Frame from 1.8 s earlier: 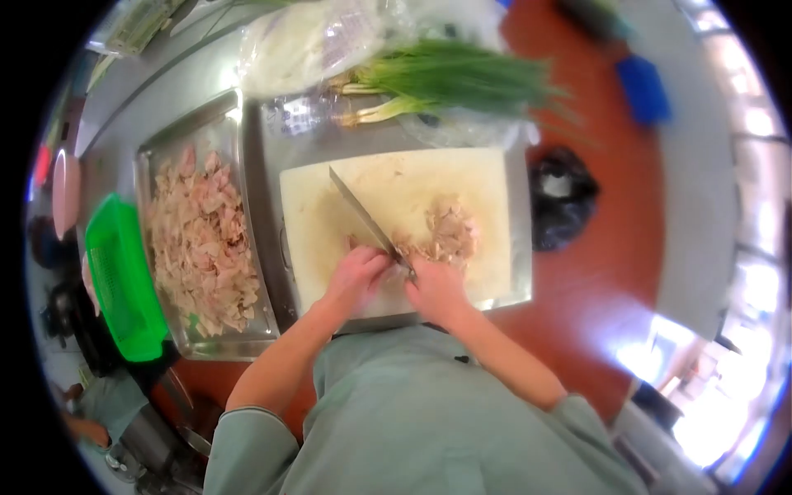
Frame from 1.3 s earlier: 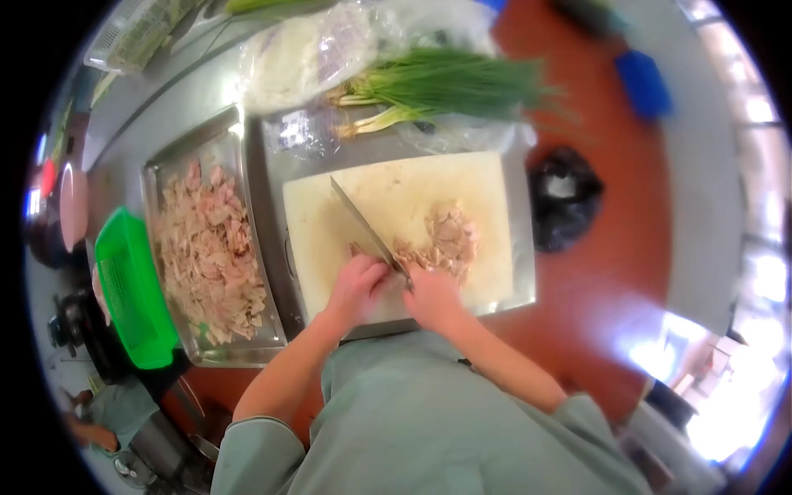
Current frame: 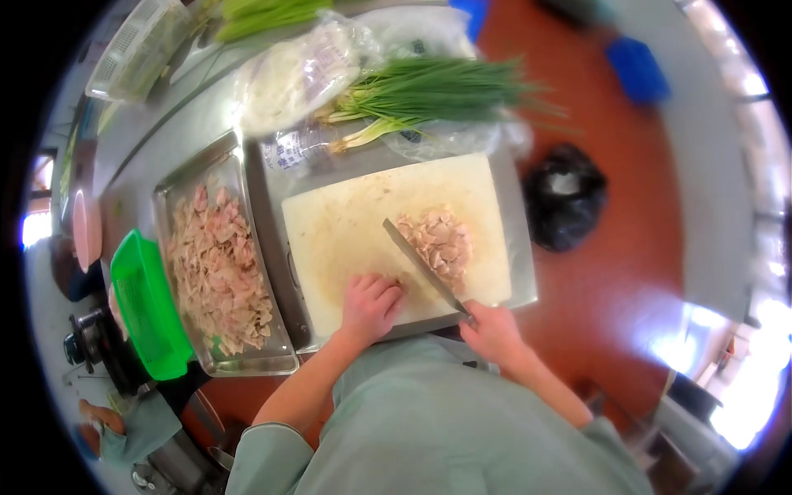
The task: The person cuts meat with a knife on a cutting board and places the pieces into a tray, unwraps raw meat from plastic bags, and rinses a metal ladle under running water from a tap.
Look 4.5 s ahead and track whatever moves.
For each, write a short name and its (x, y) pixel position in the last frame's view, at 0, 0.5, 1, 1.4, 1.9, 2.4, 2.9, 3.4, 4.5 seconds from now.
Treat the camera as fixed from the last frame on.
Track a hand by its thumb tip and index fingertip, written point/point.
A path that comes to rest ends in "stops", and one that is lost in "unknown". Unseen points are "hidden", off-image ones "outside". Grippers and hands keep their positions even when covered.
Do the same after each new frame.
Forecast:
steel cleaver: (427, 270) (410, 288) (407, 287) (391, 243) (384, 241) (378, 244) (370, 251) (424, 265) (389, 257)
left hand: (399, 296)/(399, 293) (400, 294)/(400, 290) (400, 292)/(401, 286) (404, 290)/(403, 286) (402, 291)/(401, 287) (398, 293)/(400, 288) (393, 300)/(396, 294) (366, 277)/(365, 266) (385, 299)/(388, 293)
right hand: (464, 324)/(466, 311) (456, 334)/(455, 320) (452, 335)/(453, 323) (431, 297)/(430, 283) (425, 295)/(424, 281) (419, 295)/(419, 282) (413, 297)/(416, 286) (455, 323)/(461, 311) (428, 308)/(429, 292)

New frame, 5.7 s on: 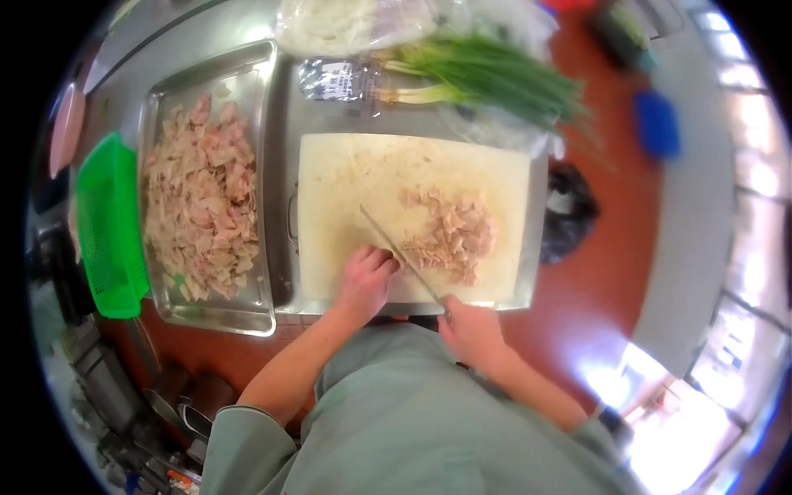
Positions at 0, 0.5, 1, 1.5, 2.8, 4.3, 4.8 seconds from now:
steel cleaver: (406, 260) (398, 259) (385, 256) (375, 251) (374, 240) (338, 224) (514, 261)
left hand: (391, 272)/(395, 265) (383, 272)/(391, 265) (382, 271)/(388, 265) (376, 274)/(385, 267) (371, 273)/(374, 267) (365, 272)/(368, 267) (425, 233)/(419, 198)
right hand: (444, 320)/(446, 306) (440, 317)/(442, 304) (427, 302)/(427, 289) (421, 306)/(422, 292) (420, 302)/(420, 288) (385, 280)/(386, 266) (501, 317)/(500, 310)

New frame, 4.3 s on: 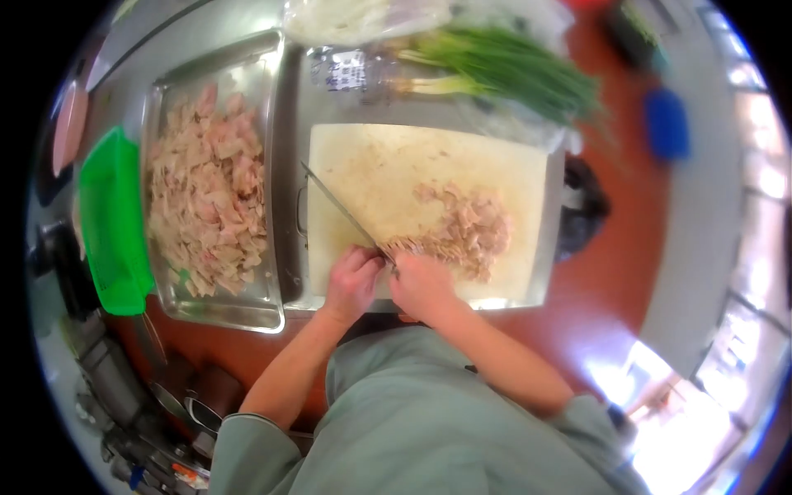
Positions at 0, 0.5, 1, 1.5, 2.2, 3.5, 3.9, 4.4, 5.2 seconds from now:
steel cleaver: (350, 218) (532, 259) (501, 257) (458, 239) (218, 188) (505, 242) (503, 249) (514, 239) (517, 231)
pile of sliced cooked meat: (467, 230) (475, 230) (485, 240) (449, 217) (149, 201) hidden hidden hidden hidden
left hand: (378, 268)/(381, 263) (441, 228)/(435, 192) (496, 264)/(513, 221) (460, 227)/(453, 190) (161, 217)/(144, 207) (412, 274)/(406, 272) (358, 257)/(360, 254) (249, 275)/(243, 270) (293, 343)/(276, 334)
right hand: (399, 277)/(400, 263) (516, 316)/(515, 309) (480, 309)/(479, 304) (438, 298)/(438, 289) (247, 265)/(248, 245) (505, 309)/(502, 296) (502, 314)/(499, 302) (511, 310)/(510, 299) (514, 294)/(522, 279)

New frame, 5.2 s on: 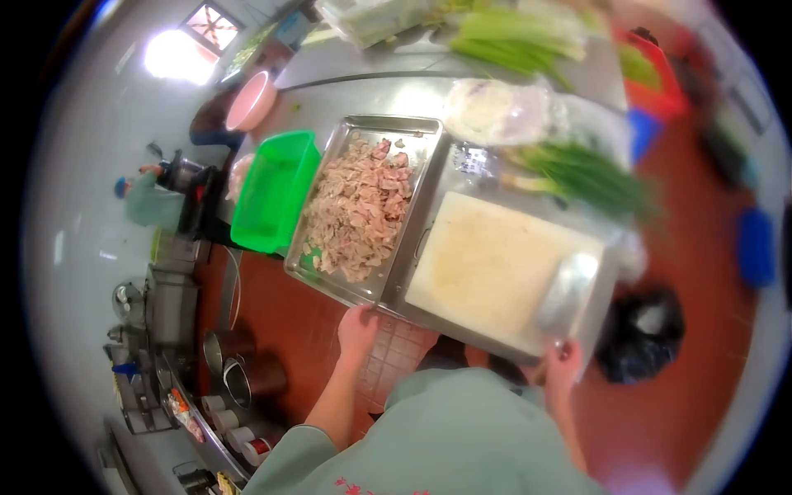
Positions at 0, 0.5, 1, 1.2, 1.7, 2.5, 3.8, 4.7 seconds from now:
steel cleaver: (566, 299) (544, 290) (542, 292) (542, 292) (542, 292) (542, 292) hidden hidden
steel tray of sliced meat: (361, 207) (361, 207) (362, 206) (363, 206) (364, 203) (366, 207) (369, 216) (343, 315)
left hand: (375, 318)/(366, 307) (346, 257)/(318, 232) (352, 219)/(335, 186) (355, 203)/(347, 171) (348, 213)/(342, 188) (311, 263)/(310, 262) (333, 288)/(338, 291) (325, 412)/(330, 413)
right hand: (549, 346)/(561, 339) (532, 334)/(548, 323) (375, 301)/(390, 301) (378, 302)/(388, 306) (376, 301)/(386, 303) (384, 310)/(390, 313) (425, 124)/(430, 107) (328, 240)/(320, 229)

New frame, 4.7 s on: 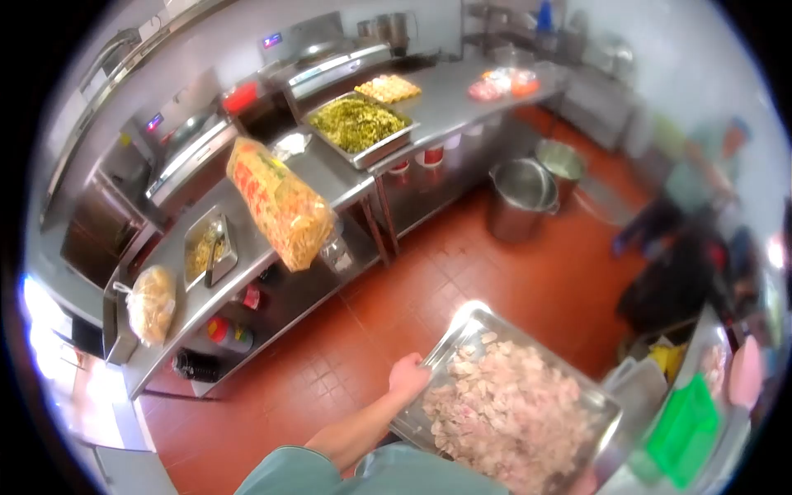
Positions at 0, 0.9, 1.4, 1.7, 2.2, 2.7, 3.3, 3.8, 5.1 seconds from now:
steel tray of sliced meat: (507, 411) (512, 185) (488, 130) (479, 117) (481, 127) (484, 118) (481, 104) (478, 112) hidden
bagged slab of red raw meat: (484, 90) (484, 90) (484, 90) (484, 90) (495, 86) (494, 93) (524, 59) (516, 74) (557, 154)
left hand: (426, 368)/(422, 367) (446, 149)/(441, 156) (437, 109)/(433, 115) (431, 101)/(427, 105) (486, 75)/(484, 71) (498, 71)/(498, 72) (523, 31)/(523, 32) (512, 40)/(512, 41) (577, 123)/(575, 121)
right hand: (571, 466)/(586, 458) (596, 242)/(592, 249) (558, 164)/(556, 167) (543, 147)/(540, 149) (538, 141)/(536, 144) (533, 137)/(531, 145) (524, 123)/(521, 130) (539, 131)/(536, 139) (426, 249)/(424, 255)

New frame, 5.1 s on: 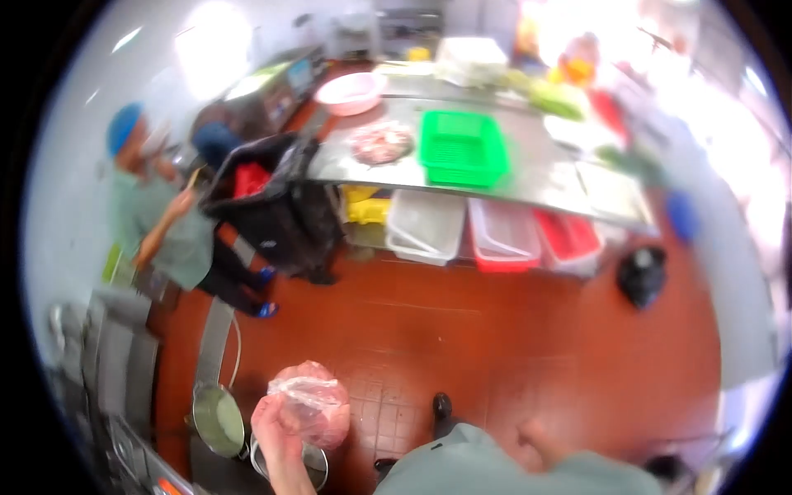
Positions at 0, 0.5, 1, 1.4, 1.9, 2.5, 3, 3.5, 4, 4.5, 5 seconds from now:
bagged slab of red raw meat: (311, 403) (465, 283) (550, 205) (530, 171) (530, 171) (530, 171) (530, 171) (530, 171) (530, 171) hidden hidden
green plastic basket: (463, 148) (463, 148) (463, 148) (463, 148) (458, 175) (451, 152) stops
left hand: (278, 395)/(279, 400) (481, 232)/(480, 229) (551, 151)/(551, 154) (489, 124)/(485, 121) (381, 142)/(378, 140) (387, 140)/(387, 138) (373, 144)/(369, 141) (342, 137)/(344, 136) (351, 134)/(347, 136) (346, 134)/(347, 134) (324, 134)/(318, 130)
right hand: (517, 427)/(516, 426) (527, 414)/(527, 416) (554, 330)/(554, 332) (570, 289)/(569, 290) (542, 261)/(542, 261) (436, 125)/(435, 122) (398, 141)/(398, 141) (403, 135)/(405, 134) (415, 123)/(415, 122) (393, 136)/(391, 136) (384, 130)/(382, 129)

